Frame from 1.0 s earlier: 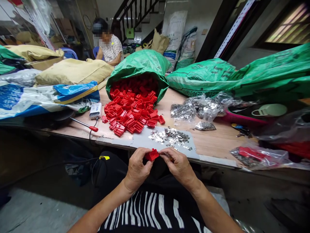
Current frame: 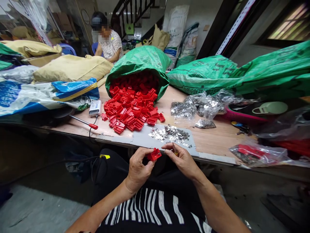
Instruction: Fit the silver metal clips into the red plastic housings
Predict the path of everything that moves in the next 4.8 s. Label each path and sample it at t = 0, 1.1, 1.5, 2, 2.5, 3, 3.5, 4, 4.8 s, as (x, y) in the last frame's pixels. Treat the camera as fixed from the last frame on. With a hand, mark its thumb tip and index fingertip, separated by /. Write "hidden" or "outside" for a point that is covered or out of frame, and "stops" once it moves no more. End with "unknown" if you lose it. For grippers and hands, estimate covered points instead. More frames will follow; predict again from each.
small yellow-handled screwdriver: (171, 151) (167, 155) (166, 155) (168, 155) (165, 156) (165, 157) (166, 158) (168, 159) (169, 161)
left hand: (152, 158)/(155, 151) (151, 162)/(160, 154) (150, 160)/(160, 153) (152, 159)/(156, 150) (157, 160)/(156, 148) (154, 157)/(153, 145) (154, 159)/(153, 147) (154, 160)/(153, 149) (155, 163)/(152, 151)
right hand: (165, 149)/(162, 148) (161, 155)/(162, 159) (160, 155)/(161, 159) (161, 155)/(161, 158) (159, 161)/(154, 160) (157, 162)/(154, 161) stops

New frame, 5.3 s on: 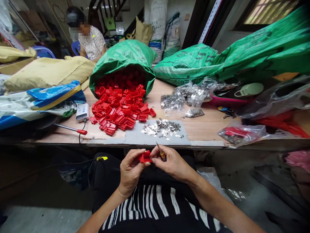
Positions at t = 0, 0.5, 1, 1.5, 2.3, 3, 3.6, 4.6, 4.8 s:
red plastic housing: (145, 157) (146, 158) (146, 157) (146, 157) (147, 157) (146, 155) (146, 156) (135, 145) (134, 143)
small yellow-handled screwdriver: (161, 153) (162, 152) (161, 150) (161, 152) (163, 152) (161, 151) (160, 153) (160, 134) (154, 134)
left hand: (149, 162)/(145, 151) (149, 163)/(146, 152) (150, 162)/(148, 152) (150, 161)/(146, 151) (150, 162)/(147, 152) (148, 160)/(146, 150) (149, 160)/(147, 151) (136, 148)/(133, 137) (138, 146)/(136, 137)
right hand: (153, 159)/(152, 159) (154, 159)/(153, 158) (154, 155)/(156, 155) (153, 157)/(153, 156) (152, 156)/(155, 156) (151, 154)/(154, 155) (150, 157)/(152, 157) (157, 135)/(156, 131) (154, 137)/(149, 133)

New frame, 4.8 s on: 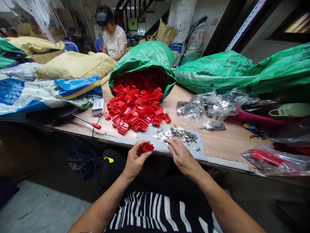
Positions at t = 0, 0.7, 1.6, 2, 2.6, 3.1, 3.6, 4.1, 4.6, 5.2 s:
red plastic housing: (147, 148) (150, 145) (149, 145) (149, 145) (149, 146) (149, 146) (149, 146) (148, 145) (154, 150) (159, 162)
small yellow-handled screwdriver: (168, 142) (157, 149) (156, 150) (156, 150) (156, 150) (155, 150) (156, 149) (161, 148) (164, 152) (171, 158)
left hand: (151, 152)/(149, 142) (150, 149)/(155, 138) (149, 149)/(154, 137) (150, 149)/(154, 137) (150, 149)/(153, 138) (149, 150)/(154, 138) (148, 150)/(154, 138) (151, 151)/(150, 136) (157, 157)/(155, 142) (159, 171)/(159, 155)
right hand: (168, 146)/(162, 140) (158, 151)/(154, 150) (155, 148)/(152, 149) (156, 150)/(154, 152) (155, 149)/(153, 150) (158, 150)/(156, 152) (156, 149)/(154, 150) (160, 149)/(157, 150) (161, 153)/(158, 154) (165, 160)/(166, 164)

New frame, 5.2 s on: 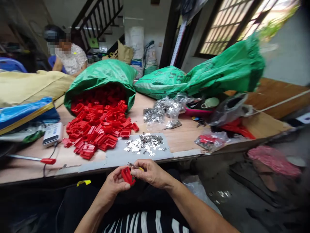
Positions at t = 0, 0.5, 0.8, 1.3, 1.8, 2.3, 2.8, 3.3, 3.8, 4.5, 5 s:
red plastic housing: (128, 176) (129, 177) (130, 177) (131, 177) (125, 174) (126, 170) (127, 174) (126, 176) (128, 177) (129, 178) (132, 182)
small yellow-handled screwdriver: (137, 168) (191, 143) (242, 131) (225, 130) (170, 149) (172, 147) (140, 166) (138, 170) (139, 171) (142, 167) (142, 174)
right hand: (131, 172)/(134, 175) (187, 143)/(185, 147) (234, 129)/(233, 131) (218, 129)/(215, 130) (166, 151)/(167, 150) (167, 146)/(166, 146) (136, 168)/(134, 171) (135, 170)/(131, 171) (135, 172)/(131, 173) (132, 172)/(138, 171) (135, 179)/(139, 175)

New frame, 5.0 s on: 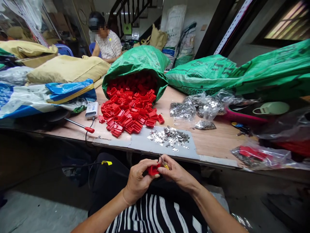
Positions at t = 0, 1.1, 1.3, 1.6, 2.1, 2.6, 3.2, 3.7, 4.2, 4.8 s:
red plastic housing: (155, 170) (142, 156) (143, 156) (143, 154) (143, 154) (145, 155) (146, 155) (141, 144) stops
small yellow-handled screwdriver: (165, 166) hidden hidden hidden hidden (159, 153) (162, 154) (157, 146) (152, 148) (151, 148)
left hand: (158, 174)/(159, 164) (146, 159)/(142, 147) (146, 159)/(143, 147) (146, 158)/(142, 145) (146, 158)/(142, 145) (149, 160)/(147, 147) (147, 157)/(146, 145) (144, 148)/(145, 139) stops
right hand: (159, 167)/(161, 165) (164, 142)/(164, 142) (164, 144)/(164, 145) (163, 144)/(164, 143) (164, 144)/(163, 144) (150, 157)/(154, 153) (153, 153)/(155, 153) (153, 147)/(150, 143) (151, 147)/(148, 148) (152, 148)/(148, 148)

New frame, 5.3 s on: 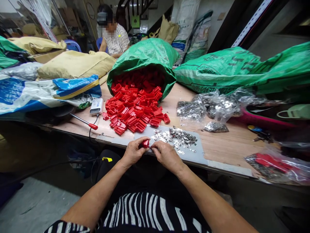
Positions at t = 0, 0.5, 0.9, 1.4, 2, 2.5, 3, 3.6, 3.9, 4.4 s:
red plastic housing: (145, 144) (143, 148) (148, 154) (145, 153) (146, 145) (146, 145) (143, 145) (148, 155) (149, 157) hidden
small yellow-handled screwdriver: (152, 148) (160, 151) (157, 155) (157, 156) (153, 149) (151, 148) (160, 148) hidden hidden hidden
left hand: (148, 148)/(150, 139) (148, 148)/(144, 140) (144, 148)/(146, 149) (146, 153)/(143, 145) (148, 149)/(151, 139) (149, 149)/(151, 139) (148, 146)/(145, 139) (145, 148)/(148, 148) (146, 151)/(149, 152) (148, 158)/(146, 154)
right hand: (154, 148)/(151, 149) (161, 151)/(156, 148) (154, 159)/(148, 149) (155, 160)/(149, 151) (155, 149)/(152, 148) (154, 149)/(150, 149) (159, 148)/(156, 144) (154, 157)/(149, 150) (155, 152)/(151, 157) (157, 132)/(154, 128)

